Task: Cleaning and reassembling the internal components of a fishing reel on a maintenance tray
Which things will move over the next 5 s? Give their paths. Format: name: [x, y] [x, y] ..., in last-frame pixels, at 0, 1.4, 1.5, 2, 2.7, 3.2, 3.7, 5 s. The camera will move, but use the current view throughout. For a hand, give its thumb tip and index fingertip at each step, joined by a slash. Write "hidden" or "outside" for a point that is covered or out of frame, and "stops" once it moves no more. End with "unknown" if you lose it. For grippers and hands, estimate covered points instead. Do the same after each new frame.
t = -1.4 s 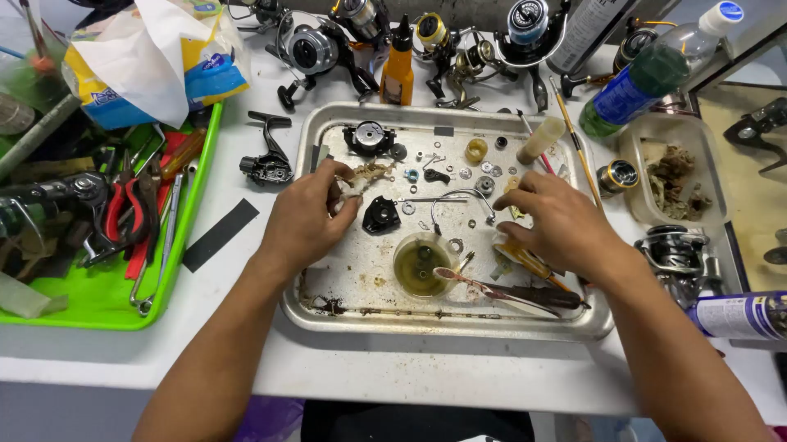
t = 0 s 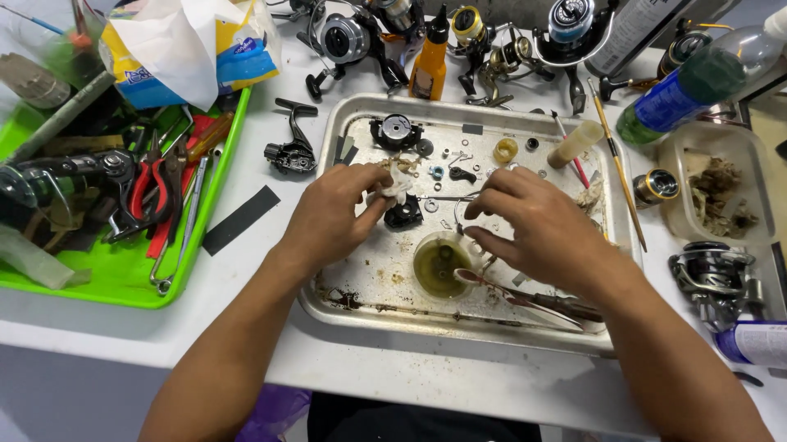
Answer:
crumpled white tissue: [395, 184] [411, 194] [410, 193] [433, 213] [444, 262] [407, 197] [392, 190] hidden
small flat metal reel part: [487, 263] [487, 263] [487, 262] [498, 246] [461, 257] hidden hidden hidden
left hand: [383, 201]/[389, 183] [404, 205]/[393, 182] [404, 205]/[391, 184] [421, 226]/[430, 191] [453, 262]/[461, 239] [416, 207]/[404, 159] [399, 199]/[390, 167] [361, 221]/[379, 201]
right hand: [468, 233]/[472, 218] [507, 263]/[487, 255] [504, 261]/[487, 257] [515, 255]/[506, 251] [466, 269]/[470, 263] [512, 204]/[520, 194] [536, 218]/[557, 207] [518, 299]/[532, 285]

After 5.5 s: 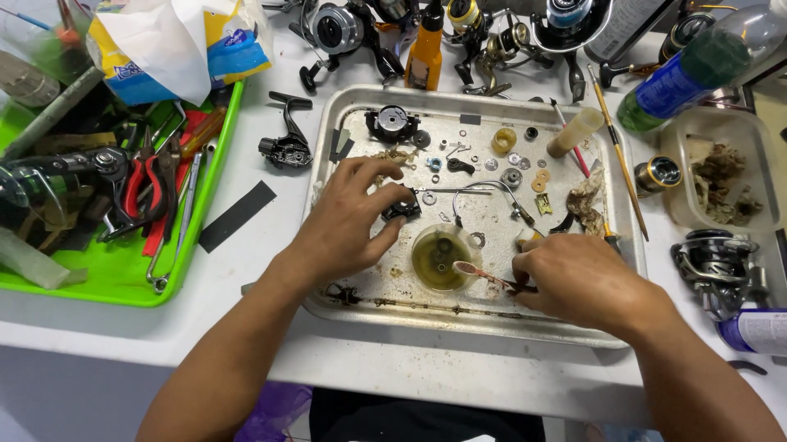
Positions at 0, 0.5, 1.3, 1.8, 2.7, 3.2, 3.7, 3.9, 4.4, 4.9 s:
pink and white toothbrush: [510, 285] [510, 274] [515, 263] [504, 277] [502, 241] [497, 238] [495, 237] [491, 238] [489, 238] [508, 242]
left hand: [403, 222]/[408, 197] [428, 247]/[431, 240] [437, 268]/[427, 250] [438, 253]/[434, 249] [442, 260]/[446, 248] [442, 253]/[442, 244] [443, 256]/[441, 244] [443, 256]/[443, 248] [444, 252]/[441, 249] [445, 243]/[444, 230]
right hand: [514, 301]/[530, 288] [520, 295]/[520, 284] [525, 278]/[540, 275] [514, 286]/[522, 281] [516, 243]/[502, 226] [515, 242]/[495, 226] [511, 241]/[494, 230] [506, 242]/[483, 229] [510, 240]/[484, 228] [523, 239]/[511, 232]

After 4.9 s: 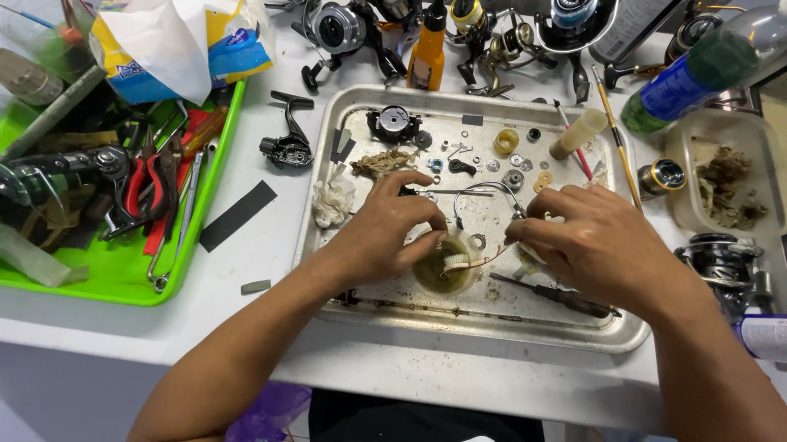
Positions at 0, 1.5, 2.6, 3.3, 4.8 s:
left hand: [444, 244]/[443, 232] [442, 269]/[452, 250] [436, 264]/[454, 250] [436, 265]/[456, 247] [443, 262]/[474, 221]
right hand: [522, 242]/[510, 234] [517, 247]/[503, 230] [516, 244]/[497, 227] [516, 244]/[494, 231] [519, 247]/[506, 231]

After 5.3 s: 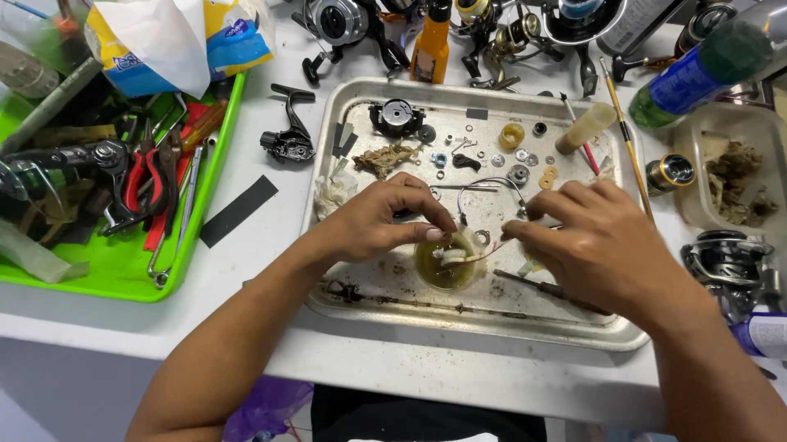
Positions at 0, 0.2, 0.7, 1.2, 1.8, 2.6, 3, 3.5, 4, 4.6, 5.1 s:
pink and white toothbrush: [504, 241] [512, 239] [503, 240] [498, 238] [507, 234] [491, 240] [495, 238] [489, 237] [498, 240] [522, 229] [519, 242]
left hand: [437, 234]/[450, 230] [443, 251]/[464, 221] [445, 265]/[473, 231] [445, 260]/[477, 228] [450, 261]/[478, 230] [446, 243]/[467, 201] [448, 259]/[476, 217] [450, 261]/[481, 224] [442, 263]/[462, 257] [406, 209]/[417, 196] [328, 213]/[342, 200]
right hand: [525, 250]/[506, 226] [534, 235]/[523, 223] [525, 243]/[503, 223] [518, 238]/[500, 224] [530, 238]/[514, 219] [514, 237]/[487, 233] [518, 240]/[496, 225] [513, 239]/[490, 228] [519, 239]/[500, 223] [551, 222]/[534, 212] [538, 256]/[524, 235]

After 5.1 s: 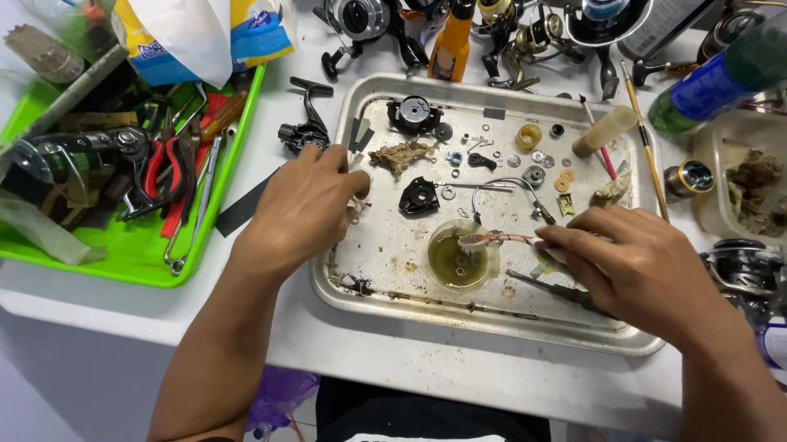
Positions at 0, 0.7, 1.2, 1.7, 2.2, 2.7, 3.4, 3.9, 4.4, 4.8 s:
crumpled white tissue: [357, 196] [376, 176] [367, 184] [357, 177] [359, 173] [362, 173] [350, 160] [340, 132] [356, 127] [433, 167]
pink and white toothbrush: [535, 242] [536, 250] [583, 253] [563, 279] [564, 285] [634, 258] hidden hidden [649, 275] [649, 275]
left hand: [343, 206]/[357, 194] [368, 191]/[369, 183] [368, 184]/[368, 176] [370, 182]/[369, 169] [360, 173]/[364, 171] [369, 178]/[373, 168] [354, 166]/[366, 154] [338, 139]/[346, 116] [351, 131]/[346, 103] [427, 173]/[418, 158]
right hand: [553, 256]/[540, 235] [550, 258]/[540, 243] [586, 272]/[587, 247] [574, 303]/[574, 276] [567, 300]/[578, 284] [630, 274]/[638, 256] [536, 252]/[553, 225] [361, 217]/[362, 208] [373, 217]/[367, 208] [451, 166]/[452, 158]

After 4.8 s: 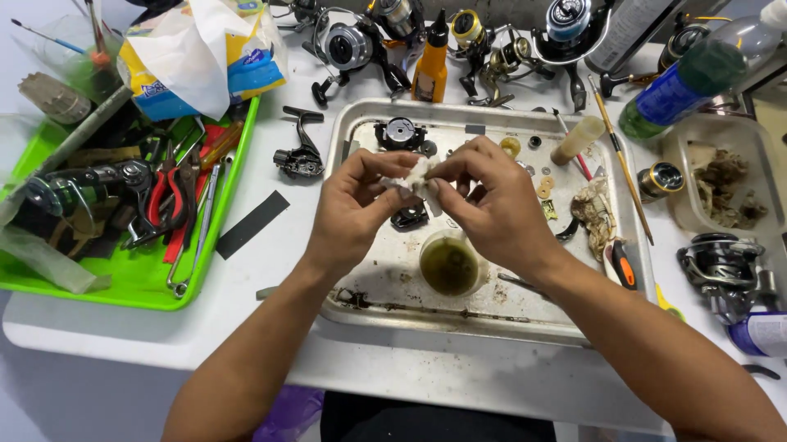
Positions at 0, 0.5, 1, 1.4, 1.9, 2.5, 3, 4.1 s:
crumpled white tissue: [416, 182] [453, 226] [464, 236] [449, 235] [453, 237] [461, 226] [465, 253] [468, 244]
left hand: [412, 188]/[403, 175] [446, 226]/[449, 203] [462, 248]/[453, 224] [451, 241]/[441, 205] [454, 239]/[434, 212] [455, 232]/[450, 207] [460, 243]/[462, 227] [451, 229]/[457, 212]
right hand: [434, 181]/[434, 174] [476, 217]/[476, 214] [480, 235]/[479, 223] [472, 238]/[471, 215] [465, 249]/[465, 218] [479, 231]/[481, 205] [474, 242]/[471, 234] [461, 265]/[461, 256]

